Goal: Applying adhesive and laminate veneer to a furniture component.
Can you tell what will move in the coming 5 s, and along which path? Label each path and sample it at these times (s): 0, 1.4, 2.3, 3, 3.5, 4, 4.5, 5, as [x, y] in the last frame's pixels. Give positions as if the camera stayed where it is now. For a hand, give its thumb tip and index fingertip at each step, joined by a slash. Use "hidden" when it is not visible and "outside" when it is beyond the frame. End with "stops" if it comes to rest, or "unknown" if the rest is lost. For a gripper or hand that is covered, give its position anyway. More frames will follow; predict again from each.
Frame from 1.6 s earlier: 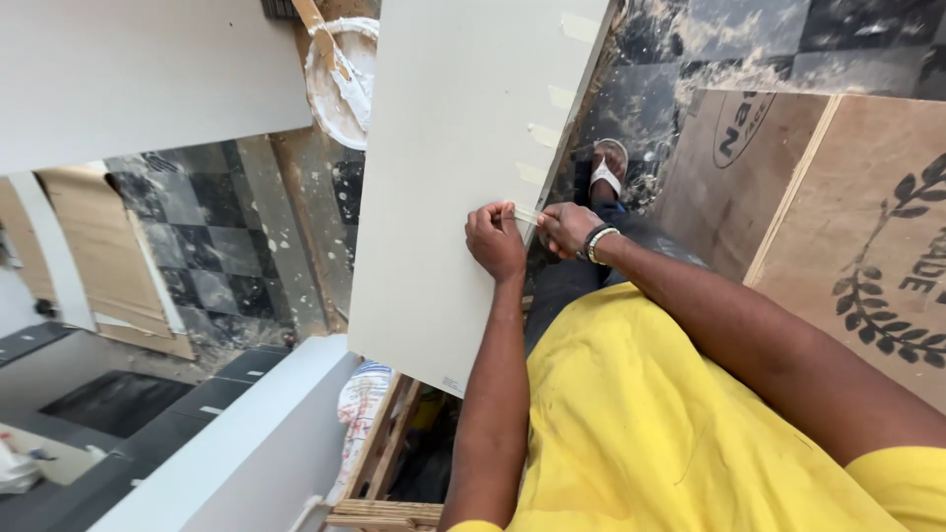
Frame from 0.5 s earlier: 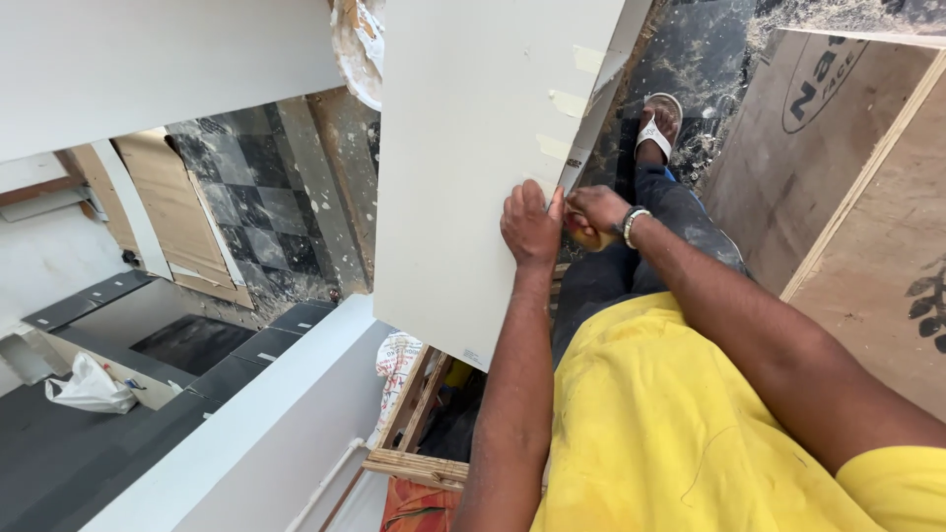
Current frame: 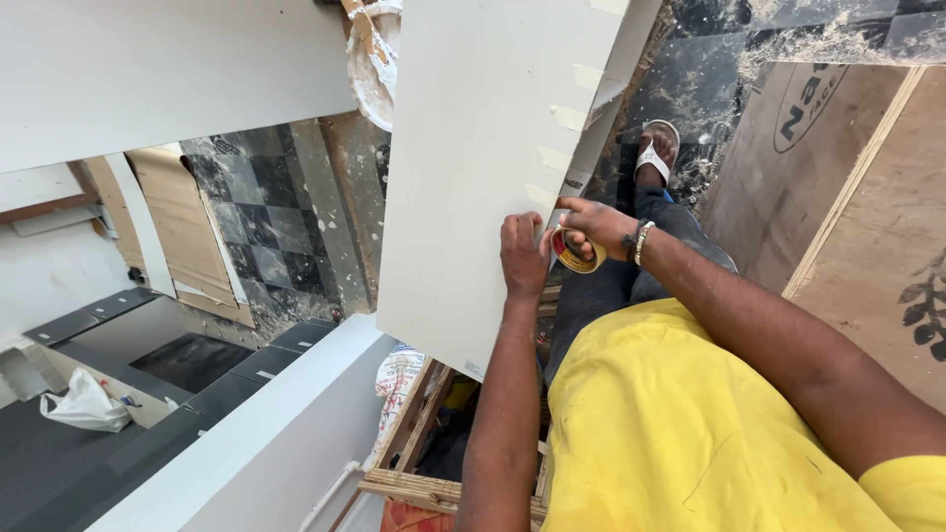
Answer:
roll of masking tape: [578, 248] [580, 243] [608, 238] [578, 271] [570, 248] stops
left hand: [553, 231]/[537, 219] [397, 202]/[385, 201] [585, 225]/[533, 199] [542, 252]/[536, 257] [526, 227]/[493, 233] [546, 225]/[526, 240] stops
right hand: [564, 220]/[548, 207] [555, 220]/[553, 202] [608, 259]/[600, 199] [573, 261]/[566, 252] [554, 234]/[559, 249] [555, 229]/[557, 238] [554, 224]/[554, 237] [558, 221]/[556, 235]

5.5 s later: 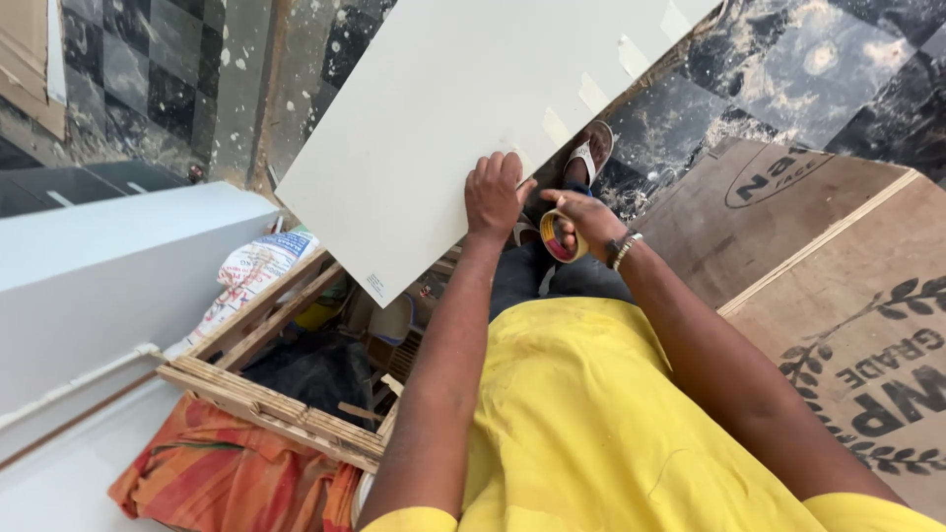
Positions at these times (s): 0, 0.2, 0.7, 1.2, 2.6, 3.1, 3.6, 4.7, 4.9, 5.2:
roll of masking tape: [562, 235] [537, 230] [537, 212] [565, 259] [523, 243] [510, 245] [494, 230] [504, 257] [547, 253] [617, 243]
left hand: [533, 184]/[513, 170] [508, 212]/[492, 210] [431, 253]/[437, 250] [424, 264]/[432, 267] [496, 235]/[484, 222] [488, 208]/[480, 208] [474, 196]/[440, 194] [489, 217]/[466, 210] [489, 217]/[467, 209] [484, 216]/[465, 202]
right hand: [563, 199]/[545, 192] [538, 194]/[527, 181] [534, 174]/[530, 179] [554, 225]/[547, 228] [525, 259]/[517, 207] [498, 224]/[495, 235] [489, 213]/[484, 231] [493, 221]/[486, 233] [541, 220]/[528, 225] [617, 212]/[601, 211]

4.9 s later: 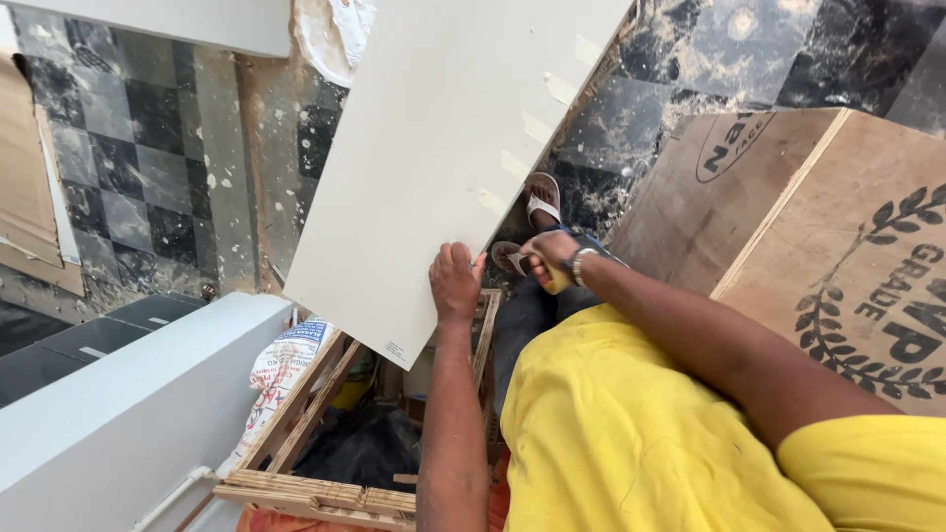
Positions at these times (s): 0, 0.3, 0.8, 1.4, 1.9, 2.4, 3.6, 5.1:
roll of masking tape: [550, 273] [611, 245] [562, 267] [488, 318] [476, 298] [479, 298] [474, 324] [463, 372]
left hand: [486, 257]/[464, 256] [482, 257]/[460, 250] [485, 265]/[456, 248] [465, 298]/[462, 302] [434, 281]/[415, 285] [459, 295]/[434, 298] [453, 296]/[434, 299] [455, 367]/[455, 351]
right hand: [535, 245]/[525, 253] [602, 218]/[587, 221] [547, 253]/[535, 243] [487, 315]/[467, 289] [462, 287]/[467, 298] [467, 285]/[465, 288] [458, 299]/[451, 292] [455, 384]/[459, 330]

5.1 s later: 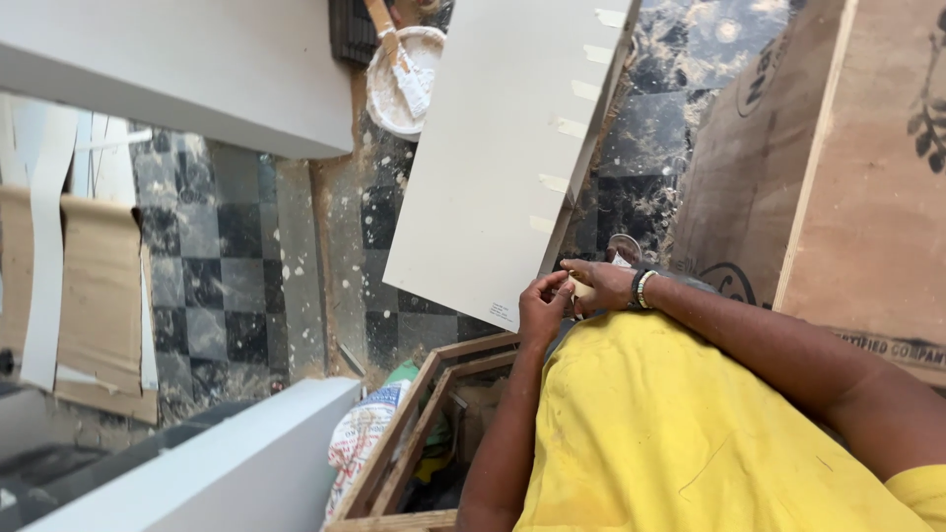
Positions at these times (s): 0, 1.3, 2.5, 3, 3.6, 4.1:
roll of masking tape: [579, 294] [600, 285] [589, 295] [577, 292] [565, 287] [564, 287]
left hand: [571, 284]/[566, 274] [593, 288]/[590, 291] [571, 289]/[567, 293] [552, 273]/[548, 278] [519, 258]/[504, 268] [543, 272]/[518, 276]
right hand: [574, 306]/[564, 259] [602, 308]/[567, 273] [590, 298]/[570, 275] [571, 287]/[554, 274] [544, 273]/[551, 288] [548, 273]/[548, 283]

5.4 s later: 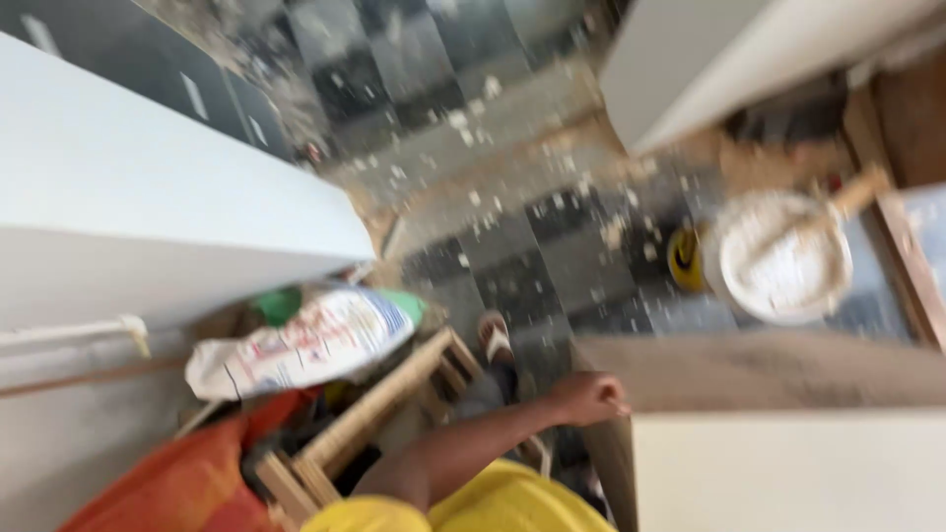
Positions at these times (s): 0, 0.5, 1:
left hand: [621, 411]/[615, 399] [383, 269]/[383, 273] [429, 48]/[437, 57]

